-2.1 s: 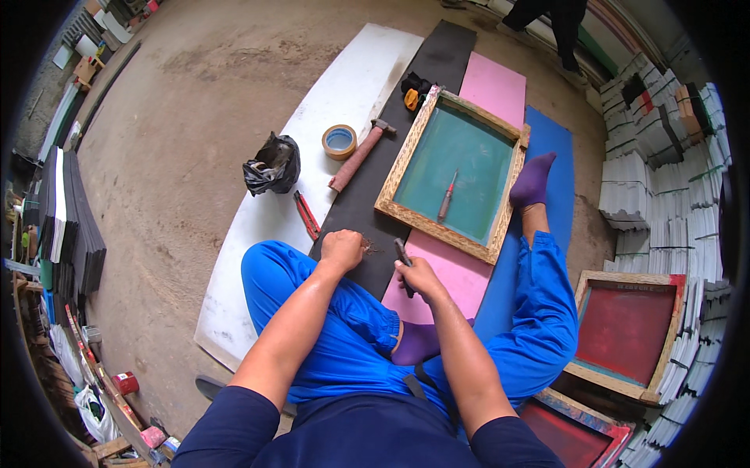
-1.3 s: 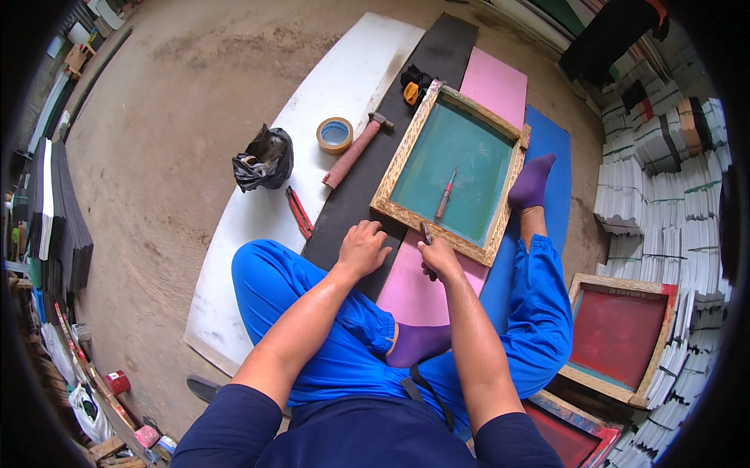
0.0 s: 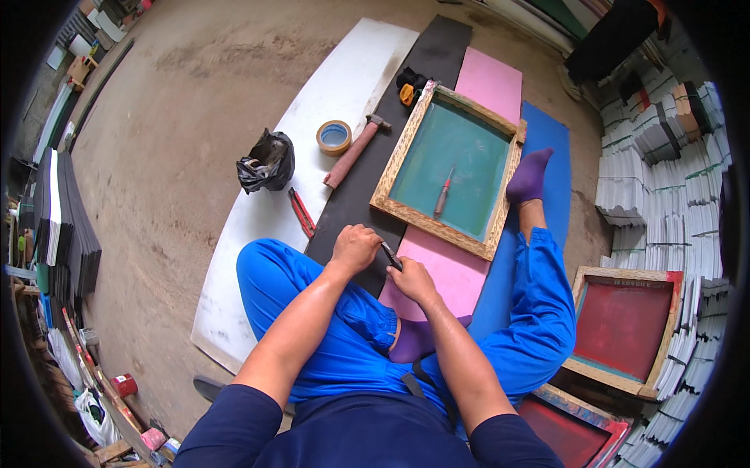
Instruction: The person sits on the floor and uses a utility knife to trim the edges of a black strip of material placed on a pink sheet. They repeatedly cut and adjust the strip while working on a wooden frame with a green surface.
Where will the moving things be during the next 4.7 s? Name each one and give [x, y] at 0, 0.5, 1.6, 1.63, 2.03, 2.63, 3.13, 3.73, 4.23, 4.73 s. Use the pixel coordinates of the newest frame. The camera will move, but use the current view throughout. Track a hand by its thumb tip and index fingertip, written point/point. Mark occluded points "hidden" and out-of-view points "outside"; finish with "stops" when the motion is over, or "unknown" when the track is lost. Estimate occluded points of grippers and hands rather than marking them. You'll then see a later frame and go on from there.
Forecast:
black pliers: [395, 260] [416, 255] [428, 249] [429, 248] [430, 245] [422, 247] [417, 254] [423, 250] [423, 242] [425, 243]
left hand: [379, 244]/[380, 242] [365, 246]/[353, 244] [387, 246]/[372, 246] [387, 245]/[372, 246] [390, 241]/[375, 242] [391, 243]/[376, 246] stops
right hand: [388, 268]/[397, 271] [406, 252]/[410, 259] [415, 240]/[425, 249] [416, 240]/[425, 248] [418, 238]/[426, 246] [416, 244]/[418, 253] [409, 251]/[410, 252] [414, 239]/[418, 246] [419, 246]/[426, 251] [419, 242]/[424, 251]

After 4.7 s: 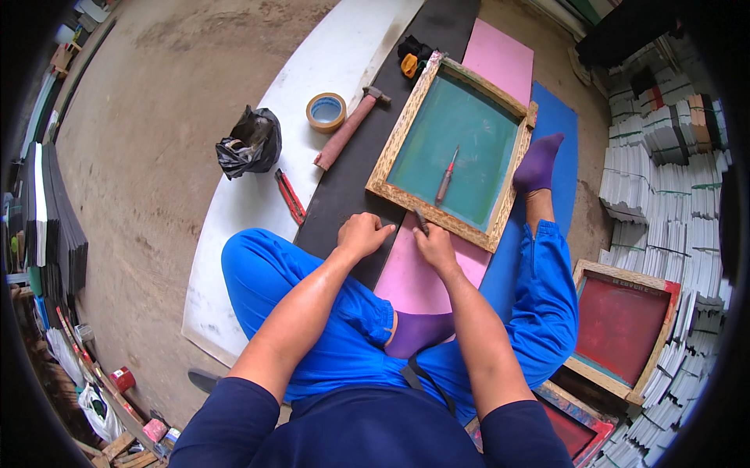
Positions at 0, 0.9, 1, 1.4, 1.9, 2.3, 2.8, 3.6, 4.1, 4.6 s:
black pliers: [424, 228] [380, 250] [389, 248] [411, 233] [410, 227] [407, 227] [403, 241] [378, 250] [407, 235] [406, 232]
left hand: [393, 227]/[376, 235] [364, 214]/[361, 223] [359, 216]/[353, 224] [370, 219]/[355, 224] [379, 219]/[364, 225] [380, 220]/[365, 225] [376, 219]/[369, 219] [353, 228]/[346, 224] [379, 227]/[381, 205] [381, 227]/[383, 209]
right hand: [418, 228]/[422, 237] [371, 252]/[372, 250] [378, 247]/[379, 247] [402, 227]/[404, 237] [404, 222]/[406, 236] [401, 224]/[399, 237] [393, 234]/[392, 239] [371, 243]/[369, 246] [401, 219]/[398, 231] [399, 220]/[397, 234]

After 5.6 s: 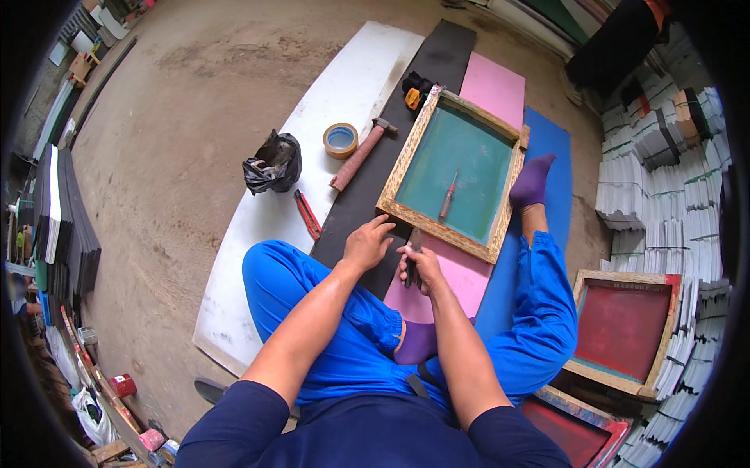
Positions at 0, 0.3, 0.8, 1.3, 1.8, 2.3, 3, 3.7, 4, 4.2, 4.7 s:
black pliers: [411, 260] [394, 266] [399, 267] [429, 252] [427, 250] [428, 263] [436, 273] stops
red-handled screwdriver: [449, 195] [449, 195] [449, 195] [449, 195] [449, 195] [449, 195] [456, 190] [420, 253] [410, 252] stops
left hand: [390, 239]/[393, 224] [381, 240]/[383, 235] [371, 237]/[368, 236] [383, 247]/[366, 243] [396, 242]/[382, 243] [411, 231]/[412, 227] [412, 226]/[411, 224] [398, 246]/[408, 224] [398, 250]/[410, 224] [398, 250]/[410, 224] [400, 256]/[409, 224]
right hand: [407, 247]/[399, 251] [383, 267]/[382, 267] [392, 262]/[390, 263] [423, 248]/[426, 253] [422, 246]/[425, 254] [419, 265]/[436, 263] [447, 202]/[453, 202] [412, 258]/[417, 262] [401, 254]/[402, 257] stops

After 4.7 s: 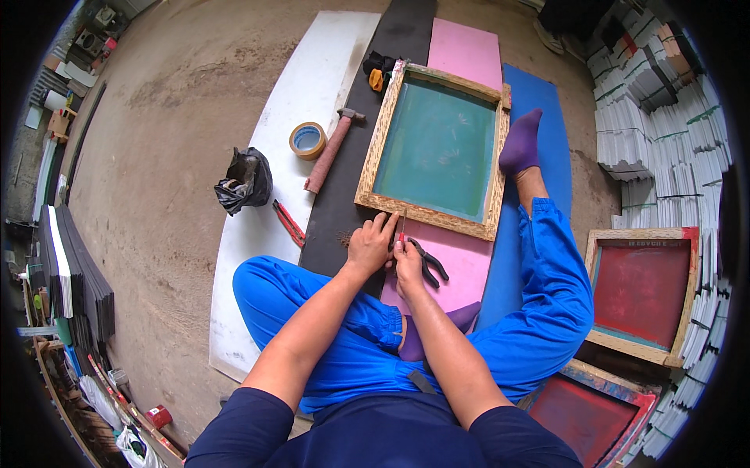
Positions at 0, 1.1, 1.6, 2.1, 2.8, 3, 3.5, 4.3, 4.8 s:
black pliers: [427, 262] [427, 262] [427, 262] [420, 261] [428, 267] [437, 261] [427, 252] [405, 241] [402, 240]
red-handled screwdriver: [402, 239] [401, 251] [447, 182] [443, 199] stops
left hand: [392, 247]/[395, 212] [387, 238]/[395, 212] [394, 240]/[399, 215] [396, 245]/[398, 216] [409, 243]/[416, 209] [404, 245]/[415, 214] [402, 247]/[411, 215] [391, 239]/[387, 216] [391, 238]/[386, 217]
right hand: [396, 240]/[390, 245] [404, 247]/[394, 253] [449, 189]/[455, 186] [423, 258]/[439, 251] [424, 273]/[430, 266] [430, 271]/[435, 261] [423, 247]/[422, 251] [403, 235]/[403, 238] [400, 232]/[396, 240]

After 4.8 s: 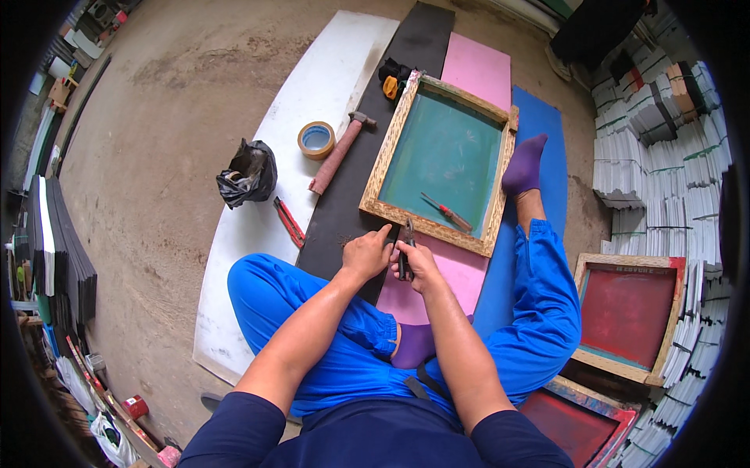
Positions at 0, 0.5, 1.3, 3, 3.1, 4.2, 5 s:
black pliers: [407, 249] [401, 245] [404, 249] [394, 268] [393, 268] [411, 281] [411, 281]
red-handled screwdriver: [446, 212] [446, 212] [446, 212] [446, 212] [446, 212] [453, 211] [427, 253]
left hand: [390, 245]/[388, 224] [385, 229]/[380, 225] [378, 229]/[375, 230] [364, 241]/[356, 233] [370, 241]/[362, 231] [409, 261]/[410, 225] [407, 262]/[402, 225]
right hand: [400, 240]/[395, 248] [395, 246]/[401, 249] [399, 238]/[395, 245] [390, 276]/[401, 263] [390, 275]/[402, 263] [454, 218]/[453, 217] [422, 260]/[423, 243]

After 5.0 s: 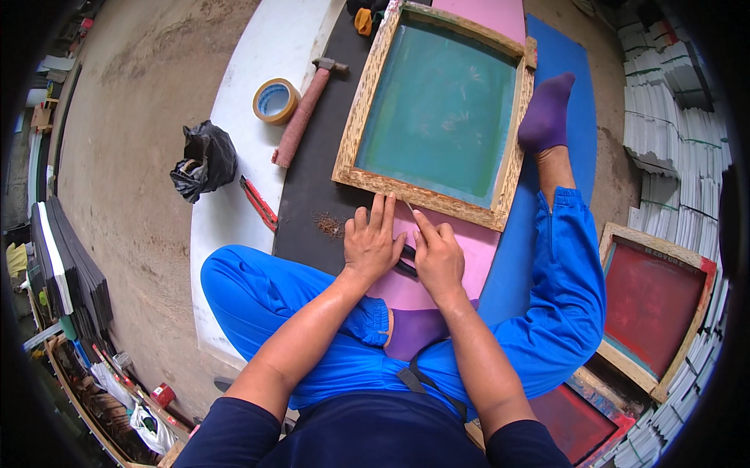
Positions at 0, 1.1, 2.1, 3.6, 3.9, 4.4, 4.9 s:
left hand: [402, 235]/[391, 193] [403, 235]/[403, 196] [403, 233]/[401, 195] [396, 227]/[401, 195] [398, 231]/[401, 196] [387, 225]/[399, 195] [393, 227]/[395, 203]
right hand: [418, 235]/[418, 214] [424, 235]/[424, 214] [416, 232]/[418, 212] [408, 228]/[411, 212] [412, 226]/[412, 209] [420, 223]/[420, 207] [434, 217]/[435, 211]

